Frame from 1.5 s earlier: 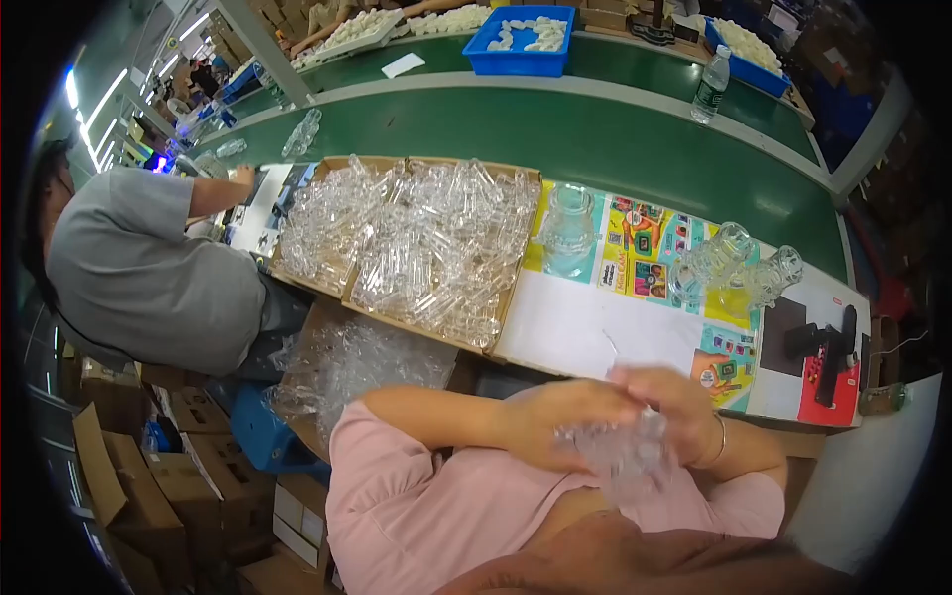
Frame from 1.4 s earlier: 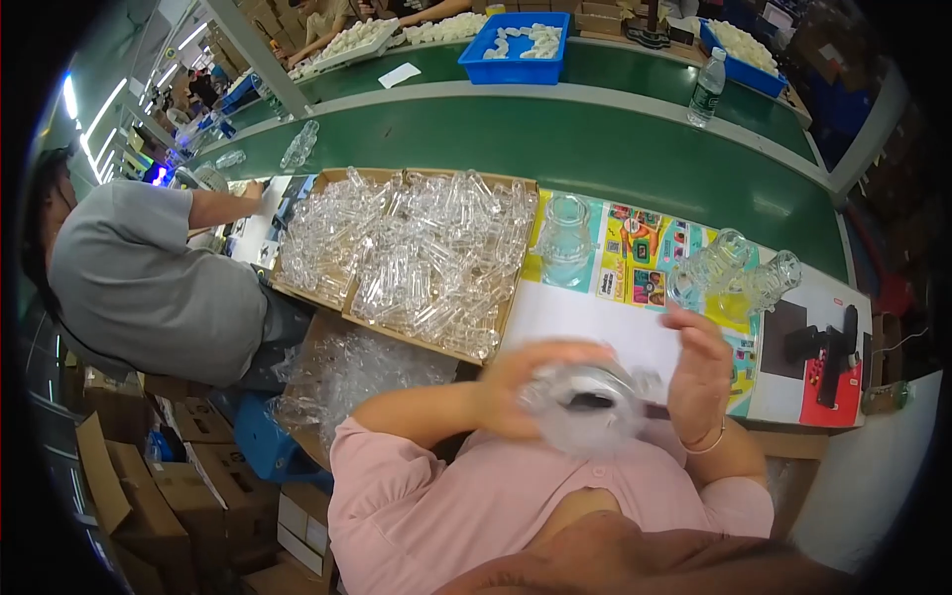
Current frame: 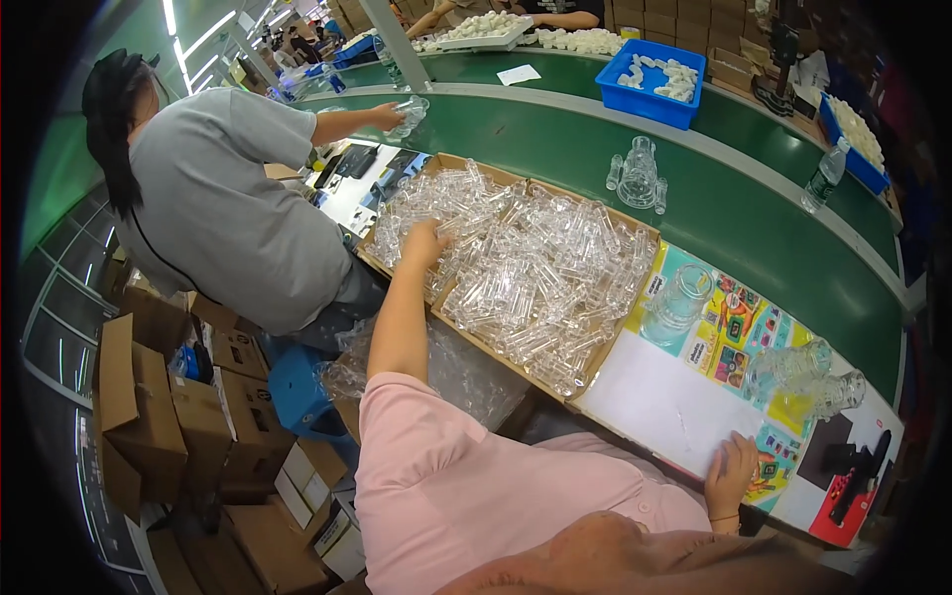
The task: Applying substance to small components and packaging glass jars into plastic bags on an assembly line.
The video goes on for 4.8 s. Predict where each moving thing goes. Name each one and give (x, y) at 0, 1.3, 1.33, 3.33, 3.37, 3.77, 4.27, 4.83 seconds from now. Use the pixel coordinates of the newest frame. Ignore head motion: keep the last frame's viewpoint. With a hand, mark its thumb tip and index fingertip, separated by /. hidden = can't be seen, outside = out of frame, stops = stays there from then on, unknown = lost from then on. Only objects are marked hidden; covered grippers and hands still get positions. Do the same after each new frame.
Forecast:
small clear rod-shaped component: hidden (676, 414) (676, 414) (743, 467) (742, 467) (741, 471) (724, 475) (713, 515)
black squeeze bottle with nozzle: (839, 458) (842, 446) (844, 451) (803, 550) (803, 550) (804, 551) (811, 588) hidden
left hand: (447, 234)/(435, 227) (647, 406)/(657, 387) (650, 406)/(658, 389) (689, 469)/(704, 433) (689, 469)/(704, 433) (688, 471)/(706, 445) (686, 468)/(706, 443) (679, 489)/(701, 445)
right hand: (722, 455)/(728, 445) (825, 440)/(838, 442) (829, 445)/(842, 446) (775, 512)/(797, 480) (774, 511)/(796, 480) (775, 515)/(795, 483) (727, 544)/(775, 528) (700, 583)/(750, 565)

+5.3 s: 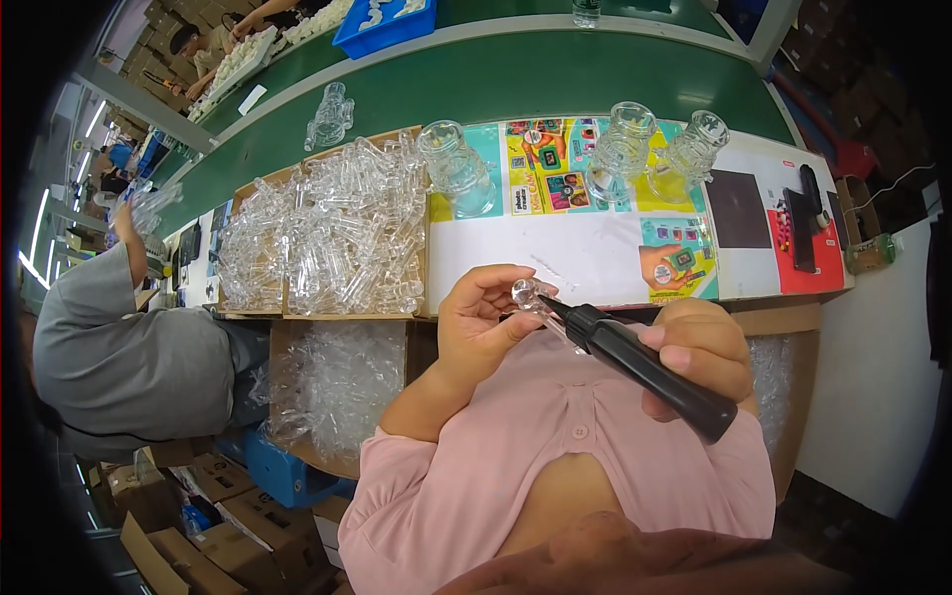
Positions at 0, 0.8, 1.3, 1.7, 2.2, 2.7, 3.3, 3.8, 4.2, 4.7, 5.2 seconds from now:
small clear rod-shaped component: (547, 312) (516, 207) (505, 211) stops
small clear rod-shaped component: hidden hidden hidden (464, 245) (568, 262) (569, 261) (553, 278) (543, 306) (559, 295) (557, 274) (579, 284)
black squeeze bottle with nozzle: (652, 372) (672, 217) (676, 220) (680, 230) (672, 295) (661, 313) (652, 352) (652, 368) (626, 390) (698, 245) (756, 214)
left hand: (538, 321)/(525, 271) (531, 218)/(519, 188) (374, 247)/(352, 238) (452, 270)/(435, 241) (549, 308)/(530, 272) (549, 310)/(531, 276) (542, 304)/(538, 266) (545, 326)/(534, 276) (544, 315)/(519, 275) (549, 295)/(529, 261) (571, 261)/(583, 245)
right hand: (632, 412)/(667, 357) (699, 201)/(680, 199) (701, 203)/(683, 201) (714, 209)/(687, 207) (699, 310)/(684, 243) (664, 333)/(677, 270) (626, 376)/(669, 325) (634, 404)/(676, 362) (609, 409)/(643, 391) (749, 236)/(739, 193) (752, 211)/(764, 205)

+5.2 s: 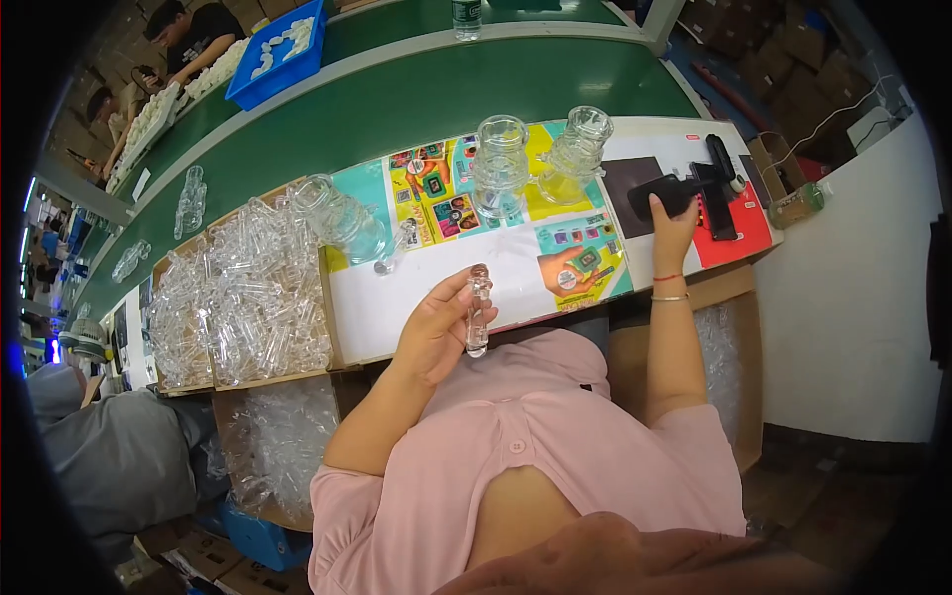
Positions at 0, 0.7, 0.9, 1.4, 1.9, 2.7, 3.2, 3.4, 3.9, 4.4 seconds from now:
small clear rod-shaped component: (478, 311) (528, 300) (547, 315) (485, 282) (491, 281) (496, 283) (490, 289) stops
black squeeze bottle with nozzle: (662, 196) (644, 194) (644, 194) (644, 194) (644, 194) (644, 194) (615, 204) (624, 205) stops
black smartphone with beaded strap: (716, 204) (716, 204) (716, 204) (708, 198) (694, 204) stops
left hand: (464, 290)/(477, 270) (518, 283)/(520, 286) (542, 295)/(539, 297) (492, 285)/(488, 270) (495, 286)/(493, 269) (499, 290)/(495, 274) stops
right hand: (658, 194)/(671, 185) (630, 281)/(637, 250) (570, 319)/(573, 284) (706, 227)/(735, 221) (693, 238)/(722, 224) (638, 212)/(663, 183) (607, 224)/(618, 201) (621, 227)/(637, 196) (716, 173)/(720, 164) (711, 178)/(714, 171)

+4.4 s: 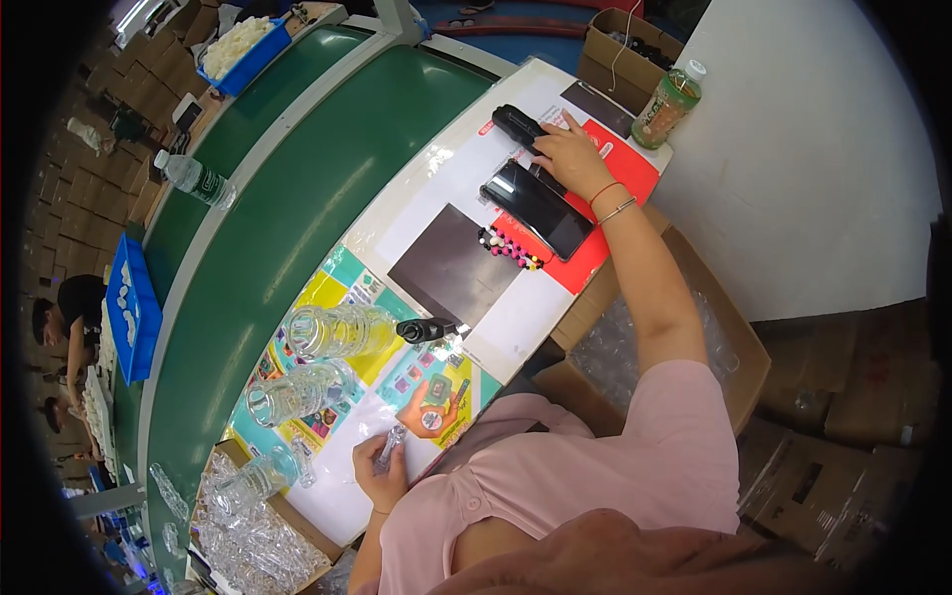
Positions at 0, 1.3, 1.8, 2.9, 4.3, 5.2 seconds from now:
clear glass jar: (300, 394) (300, 394) (300, 394) (300, 394) (305, 393) (393, 543)
small clear rod-shaped component: (390, 448) (374, 436) (359, 439) (349, 431) (518, 456) (468, 499)
left hand: (396, 447)/(383, 441) (378, 434)/(364, 429) (354, 439)/(347, 437) (348, 431)/(339, 427) (346, 399)/(300, 357) (447, 544)/(381, 472)
right hand: (538, 155)/(538, 143) (582, 327)/(580, 300) (591, 339)/(584, 307) (566, 327)/(566, 302) (522, 443)/(513, 415) (469, 506)/(457, 471)

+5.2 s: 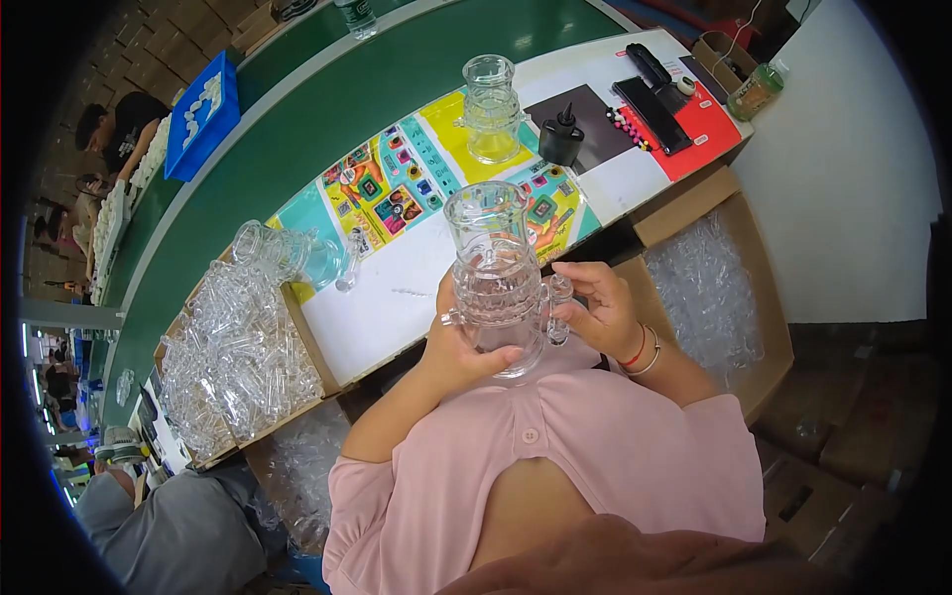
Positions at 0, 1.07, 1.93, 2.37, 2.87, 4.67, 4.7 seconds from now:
clear glass jar: (497, 283) (514, 354) (234, 375) (210, 364) (199, 323) (492, 492) (497, 493)
small clear rod-shaped component: (351, 260) (351, 260) (351, 260) (372, 251) (394, 242) hidden hidden
left hand: (520, 356)/(470, 254) (518, 394)/(489, 309) (307, 424)/(281, 353) (248, 393)/(246, 346) (220, 363)/(229, 320) (467, 448)/(468, 424) (471, 451)/(475, 428)
right hand: (557, 316)/(558, 269) (509, 336)/(470, 296) (369, 314)/(337, 290) (404, 249)/(377, 235) (402, 249)/(383, 236) (535, 464)/(457, 443) (539, 466)/(466, 450)

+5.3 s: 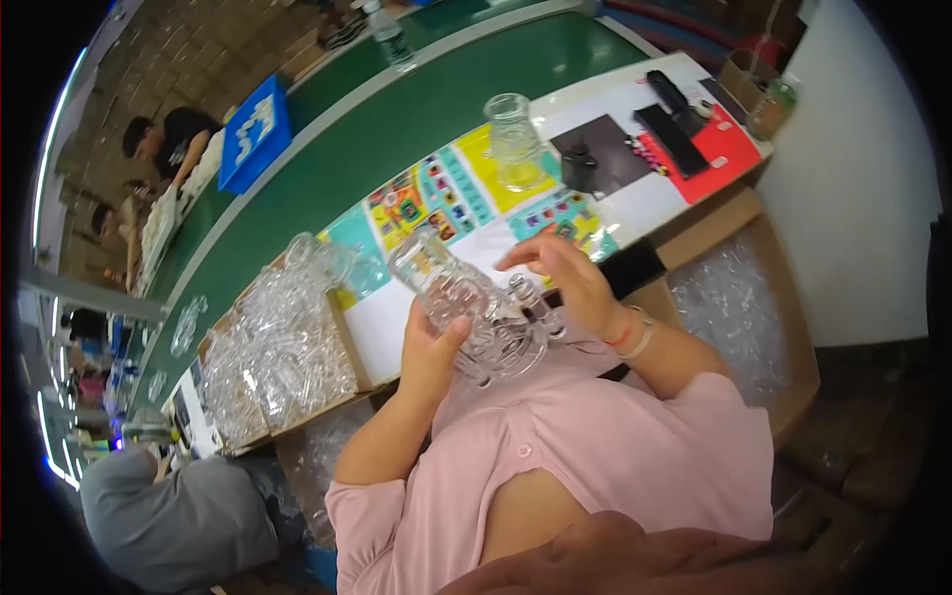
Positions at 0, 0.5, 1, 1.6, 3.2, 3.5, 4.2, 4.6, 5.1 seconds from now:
clear glass jar: (466, 305) (502, 361) (415, 262) (408, 258) (425, 251) (427, 250) (452, 309) (534, 412) (298, 340)
small clear rod-shaped component: (535, 306) hidden hidden hidden hidden hidden (513, 313) hidden hidden
small clear rod-shaped component: (470, 366) hidden hidden hidden hidden hidden (425, 353) hidden hidden
left hand: (474, 324)/(452, 283) (505, 370)/(479, 322) (433, 278)/(394, 255) (429, 274)/(386, 251) (449, 286)/(401, 258) (450, 285)/(402, 255) (460, 370)/(443, 296) (518, 440)/(506, 385) (335, 391)/(278, 343)
right hand: (541, 261)/(513, 261) (528, 332)/(522, 315) (645, 148)/(641, 143) (645, 132)/(641, 124) unknown

